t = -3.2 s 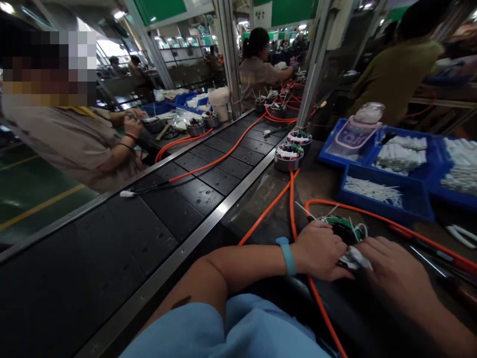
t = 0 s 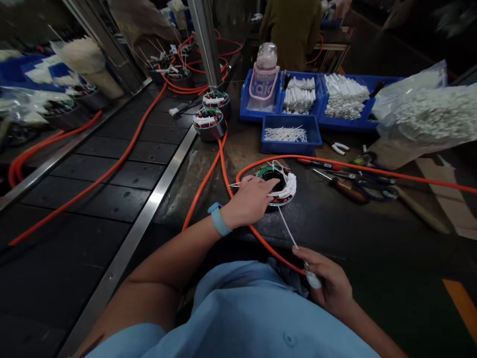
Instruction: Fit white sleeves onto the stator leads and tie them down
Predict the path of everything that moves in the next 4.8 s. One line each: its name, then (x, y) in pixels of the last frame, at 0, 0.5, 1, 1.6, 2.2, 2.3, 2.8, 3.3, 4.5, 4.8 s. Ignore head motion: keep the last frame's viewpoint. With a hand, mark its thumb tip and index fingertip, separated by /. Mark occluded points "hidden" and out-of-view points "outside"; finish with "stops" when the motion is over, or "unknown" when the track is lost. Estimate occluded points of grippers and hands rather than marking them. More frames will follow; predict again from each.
white tie string: (288, 228) (285, 230) (284, 228) (278, 208) (278, 206) (278, 208) (278, 208) (278, 200) (277, 182) (277, 178)
left hand: (272, 198)/(280, 184) (272, 198)/(280, 181) (271, 198)/(279, 181) (271, 198)/(282, 197) (272, 198)/(284, 196) (272, 199)/(283, 196) (272, 198)/(283, 196) (271, 198)/(283, 196) (280, 206)/(273, 199) (277, 214)/(269, 200)
right hand: (306, 275)/(305, 275) (304, 280)/(299, 282) (303, 281)/(298, 283) (280, 220)/(286, 212) (278, 214)/(287, 208) (277, 221)/(287, 213) (277, 220)/(286, 213) (278, 204)/(283, 203) (279, 190)/(280, 195) (298, 182)/(292, 180)

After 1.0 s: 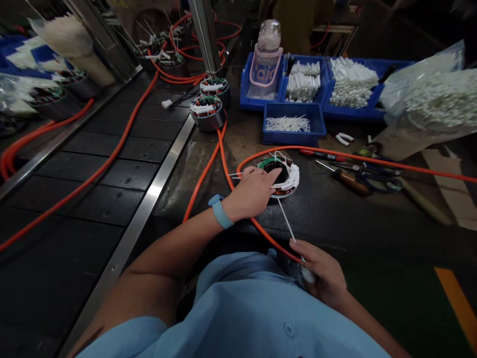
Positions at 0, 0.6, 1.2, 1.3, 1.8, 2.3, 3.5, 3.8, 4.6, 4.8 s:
stator with white sleeves and orange cable: (278, 175) (277, 179) (277, 178) (277, 179) (277, 179) (277, 179) (272, 177) (277, 180) (271, 183) (272, 184)
blue-handled scissors: (376, 178) (376, 178) (376, 178) (376, 178) (376, 178) (376, 178) (376, 178) (376, 178) (368, 172) (388, 181)
white tie string: (286, 220) (281, 200) (280, 198) (281, 200) (280, 200) (280, 191) (280, 173) (280, 168) (275, 179) (275, 179)
left hand: (273, 190)/(281, 172) (273, 190)/(285, 188) (274, 190)/(286, 187) (274, 190)/(286, 187) (274, 189)/(285, 187) (273, 190)/(285, 187) (282, 197)/(275, 190) (279, 205)/(271, 191) (275, 204)/(277, 187) (275, 204)/(279, 184)
right hand: (305, 271)/(300, 273) (282, 211)/(288, 203) (280, 205)/(289, 199) (280, 213)/(290, 204) (279, 211)/(289, 204) (280, 196)/(285, 194) (281, 181)/(282, 186) (301, 173)/(295, 171) (379, 177)/(371, 162) (396, 188)/(396, 170)

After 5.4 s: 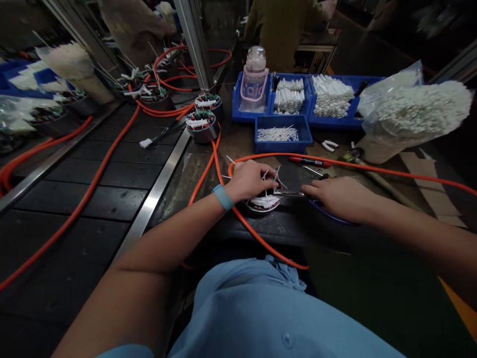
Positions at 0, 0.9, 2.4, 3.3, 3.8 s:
blue-handled scissors: (309, 199) (305, 192) (278, 184) (291, 195) (287, 196)
bunch of white tie offcuts: hidden (267, 158) (235, 172) (244, 184) (240, 185)
left hand: (278, 183)/(275, 180) (271, 160)/(272, 161) (241, 171)/(243, 175) (258, 181)/(256, 188) (251, 181)/(250, 188)
right hand: (316, 197)/(305, 194) (309, 188)/(300, 184) (282, 180)/(279, 179) (300, 194)/(293, 192) (293, 193)/(288, 193)

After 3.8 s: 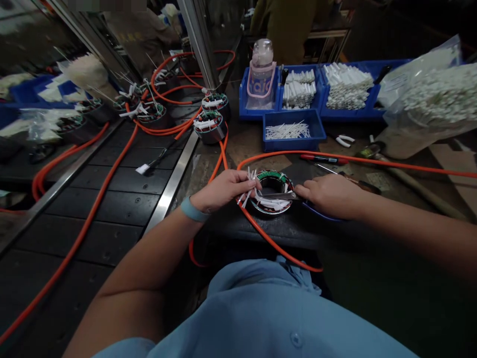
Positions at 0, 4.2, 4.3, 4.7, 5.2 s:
stator with white sleeves and orange cable: (271, 194) (250, 202) (266, 211) (286, 216) (256, 178)
blue-handled scissors: (300, 198) (330, 207) stops
left hand: (261, 183)/(260, 190) (160, 187)/(226, 203) (180, 184)/(241, 206) (226, 172)/(256, 203) (220, 166)/(245, 177)
right hand: (305, 194)/(300, 193) (303, 261)/(298, 232) (291, 259)/(290, 229) (279, 243)/(267, 228) (308, 263)/(294, 236)

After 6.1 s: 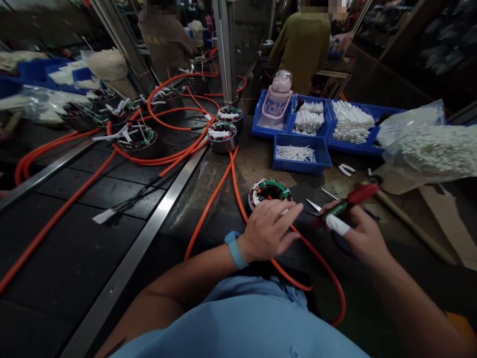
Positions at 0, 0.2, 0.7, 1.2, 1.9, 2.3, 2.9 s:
stator with white sleeves and orange cable: (269, 197) (269, 197) (269, 197) (269, 197) (269, 197) (269, 198) (248, 194)
red and black marker pen: (344, 205) (321, 217) (317, 238) (301, 195) (338, 256) (362, 223) (331, 177)
left hand: (302, 239)/(302, 207) (305, 248)/(301, 211) (290, 244)/(279, 230) (257, 235)/(263, 240) (293, 261)/(292, 242) (301, 232)/(294, 202) (208, 166)/(234, 185)
right hand: (327, 216)/(327, 208) (307, 228)/(304, 221) (313, 240)/(302, 231) (289, 190)/(287, 189) (332, 253)/(321, 248) (353, 220)/(347, 210) (329, 210)/(331, 195)

